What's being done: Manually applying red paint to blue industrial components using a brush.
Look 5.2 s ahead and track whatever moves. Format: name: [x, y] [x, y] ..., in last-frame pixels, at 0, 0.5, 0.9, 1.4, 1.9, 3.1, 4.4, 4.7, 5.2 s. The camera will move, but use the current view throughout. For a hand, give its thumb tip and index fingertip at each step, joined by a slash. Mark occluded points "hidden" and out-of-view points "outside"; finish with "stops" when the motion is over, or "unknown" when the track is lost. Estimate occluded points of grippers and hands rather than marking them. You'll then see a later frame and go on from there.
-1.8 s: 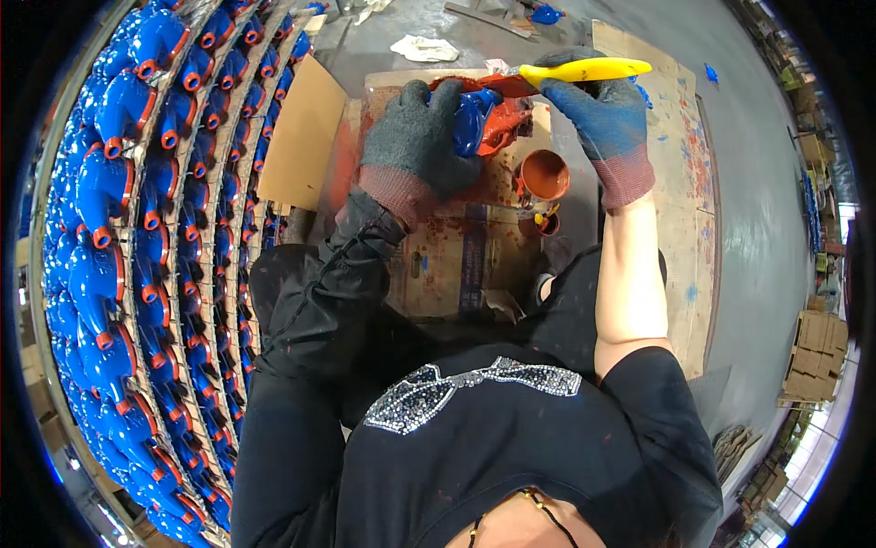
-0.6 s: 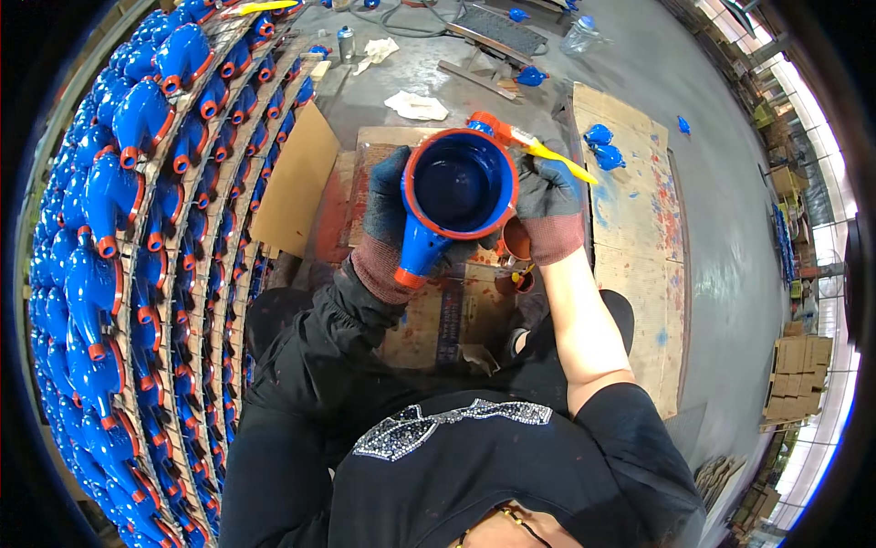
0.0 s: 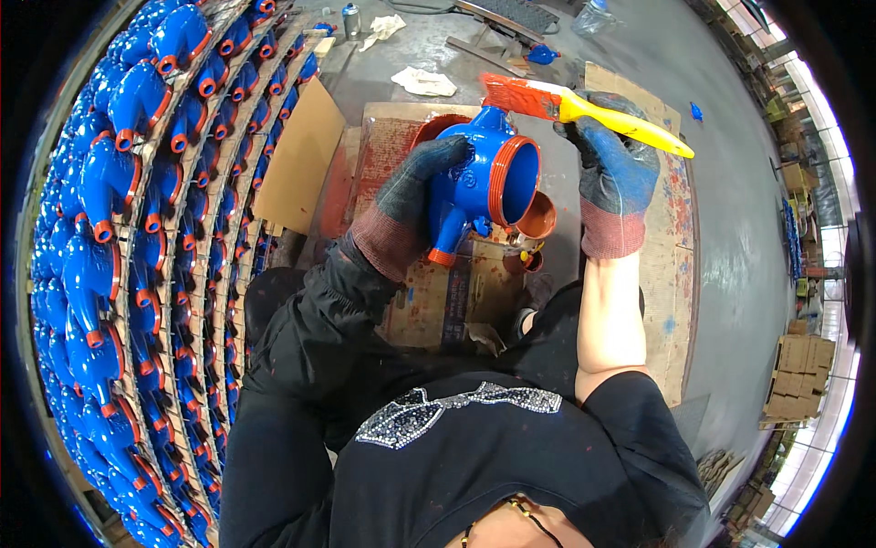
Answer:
yellow-handled paintbrush with wet red bristles: [582, 111] [606, 120] [559, 139] [568, 160] [566, 107] [518, 225] [564, 180] stops
spare yellow-handled paintbrush: outside outside outside outside outside outside outside outside [306, 2]
blue metal valve housing: [479, 178] [471, 166] [432, 132] [418, 119] [437, 132] [343, 70] outside stops
left hand: [456, 136]/[487, 135] [417, 113]/[461, 118] [360, 95]/[435, 94] [360, 91]/[406, 80] [403, 106]/[450, 95] [308, 49]/[343, 27] outside outside/[284, 8] [321, 16]/[328, 34]
right hand: [586, 119]/[592, 96] [612, 138]/[626, 112] [552, 163]/[572, 144] [542, 173]/[560, 136] [592, 106]/[574, 97] [520, 253]/[514, 238] [568, 205]/[567, 185] stops

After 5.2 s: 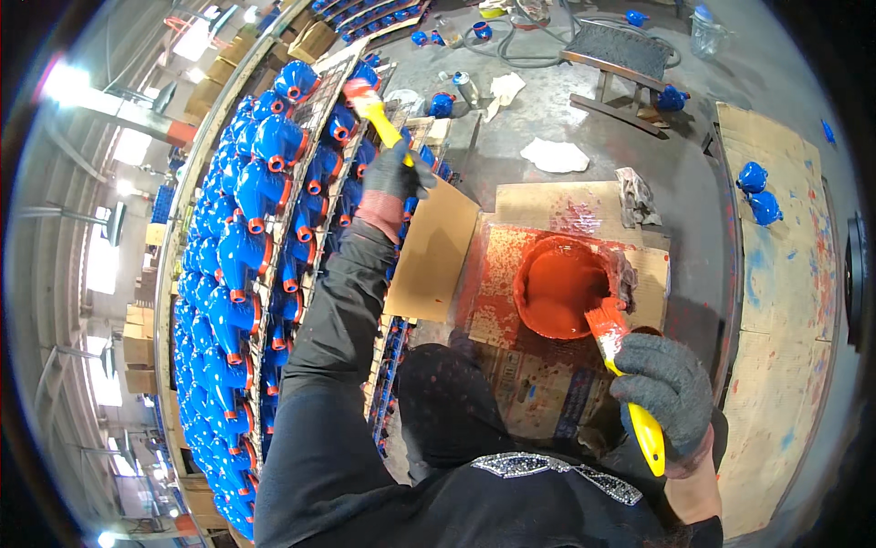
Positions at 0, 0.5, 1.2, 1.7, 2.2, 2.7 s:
yellow-handled paintbrush with wet red bristles: [627, 379] [626, 367] [668, 365] [750, 309] [604, 218] [497, 165]
spare yellow-handled paintbrush: [379, 121] [402, 125] [408, 140] [399, 134] stops
left hand: [399, 136]/[415, 151] [409, 135]/[420, 148] [403, 163]/[410, 177] [542, 232]/[575, 248] [604, 263]/[611, 305] [498, 204]/[520, 235]
right hand: [624, 405]/[622, 388] [623, 395]/[617, 380] [660, 386]/[658, 364] [723, 328]/[736, 283] [656, 258]/[639, 231] [739, 204]/[748, 177]

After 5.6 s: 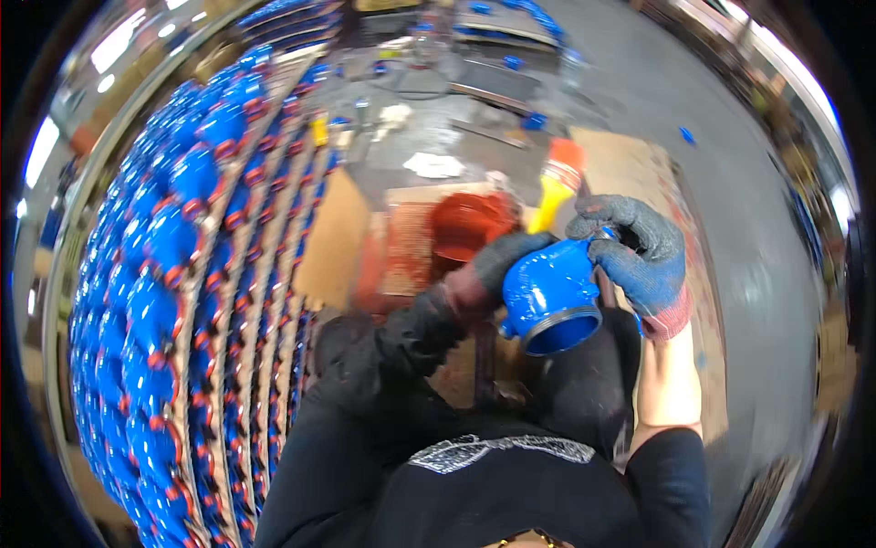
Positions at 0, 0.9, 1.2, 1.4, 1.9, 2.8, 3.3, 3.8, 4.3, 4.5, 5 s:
yellow-handled paintbrush with wet red bristles: [552, 199] [496, 198] [483, 198] [475, 211] [481, 235] [576, 181] [545, 192] [547, 182] [564, 169] [544, 187] [559, 179]
blue metal valve housing: [553, 292] [484, 236] [382, 168] [356, 171] [373, 176] [488, 207] [455, 205] [450, 211] [463, 206] [476, 219] [479, 240]
left hand: [537, 239]/[558, 244] [419, 200]/[476, 194] [303, 171]/[382, 133] [282, 175]/[352, 134] [313, 183]/[372, 157] [488, 243]/[480, 184] [410, 190]/[438, 184] [379, 196]/[453, 185] [476, 237]/[446, 197] [475, 249]/[455, 201] [453, 219]/[471, 208]
right hand: [603, 250]/[581, 211] [500, 212]/[500, 199] [477, 209]/[479, 199] [463, 228]/[465, 218] [480, 246]/[474, 237] [557, 195]/[568, 165] [543, 208]/[558, 184] [564, 198]/[563, 172] [557, 177]/[563, 156] [534, 198]/[537, 176] [560, 197]/[561, 170]

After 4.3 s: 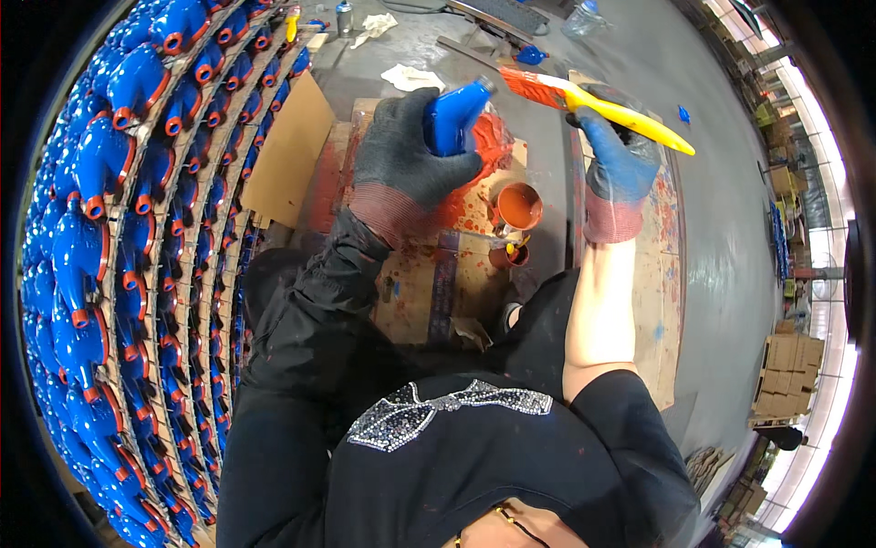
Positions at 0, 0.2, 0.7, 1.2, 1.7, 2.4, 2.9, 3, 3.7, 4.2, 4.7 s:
yellow-handled paintbrush with wet red bristles: [595, 105] [568, 117] [587, 114] [537, 120] [470, 154] [588, 120] [546, 135] [538, 134] [566, 121] [540, 130] [584, 128]
blue metal valve housing: [454, 119] [470, 138] [467, 158] [429, 116] [392, 115] [444, 133] [443, 130] [441, 127] [416, 127] [469, 160] [475, 159]
left hand: [472, 155]/[443, 102] [466, 169]/[454, 109] [457, 124]/[476, 119] [363, 91]/[440, 85] [357, 80]/[422, 71] [450, 110]/[444, 105] [431, 96]/[445, 100] [417, 92]/[438, 94] [418, 96]/[421, 95] [464, 185]/[462, 126] [482, 144]/[479, 122]
right hand: [586, 111]/[596, 92] [553, 126]/[561, 103] [583, 133]/[591, 105] [502, 128]/[500, 113] [464, 173]/[464, 164] [570, 124]/[579, 101] [529, 141]/[540, 122] [526, 145]/[538, 126] [554, 127]/[570, 106] [530, 142]/[535, 121] [583, 147]/[590, 122]

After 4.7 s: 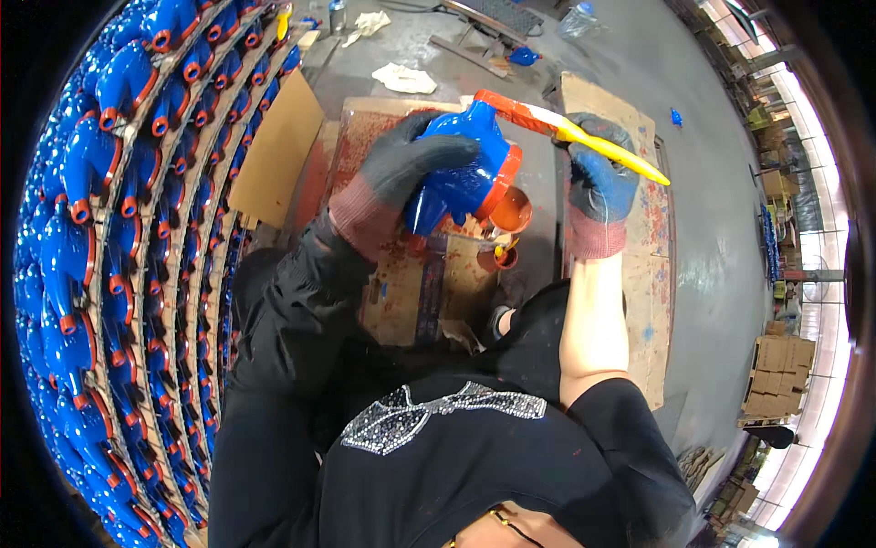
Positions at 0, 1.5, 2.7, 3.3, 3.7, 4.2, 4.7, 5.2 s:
yellow-handled paintbrush with wet red bristles: [575, 133] [513, 146] [492, 132] [504, 170] [585, 200] [626, 261] [581, 286] [588, 273]
blue metal valve housing: [463, 164] [392, 89] outside outside stops
left hand: [470, 149]/[468, 126] [345, 73]/[394, 76] outside outside [434, 130]/[434, 109] [355, 191]/[352, 166] [320, 191]/[319, 173] [308, 181]/[309, 166]
right hand: [574, 152]/[582, 127] [500, 161]/[507, 141] [496, 156]/[486, 125] [509, 190]/[498, 162] [581, 200]/[586, 180] [621, 258]/[624, 242] [573, 285]/[581, 278] [580, 278]/[581, 270]

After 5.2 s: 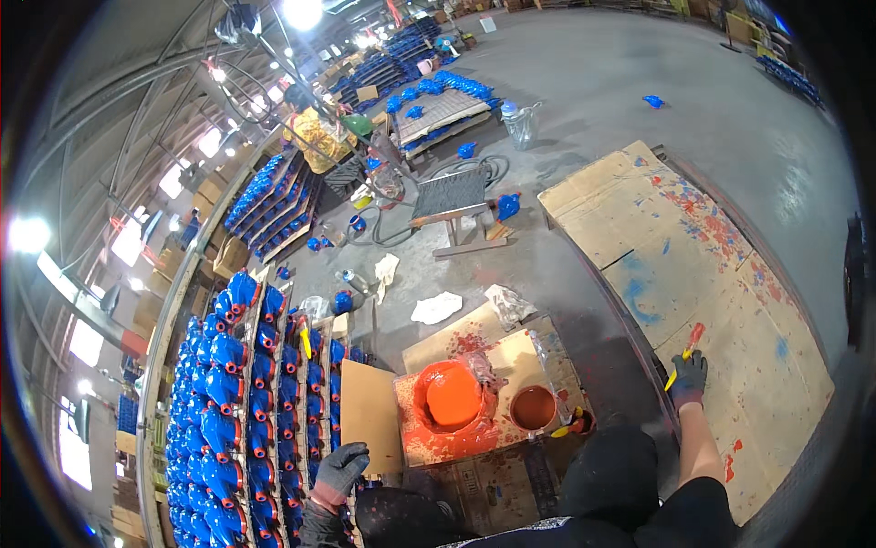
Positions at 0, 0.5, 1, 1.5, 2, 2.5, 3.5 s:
yellow-handled paintbrush with wet red bristles: [683, 358] [689, 364] [690, 380] [695, 378] [489, 414] [408, 377] [426, 384]
blue metal valve housing: hidden hidden [684, 371] [677, 404] [442, 510] [301, 457] [305, 444]
left hand: [364, 462]/[363, 450] [364, 471]/[361, 458] [365, 472]/[362, 460] [371, 459]/[369, 442] [442, 500]/[479, 437] [280, 433]/[317, 403] [335, 440]/[330, 404]
right hand: [678, 369]/[675, 361] [679, 380]/[682, 367] [677, 388]/[682, 376] [688, 376]/[684, 377] [482, 440]/[475, 426] [398, 389]/[402, 377] [421, 404]/[418, 386]

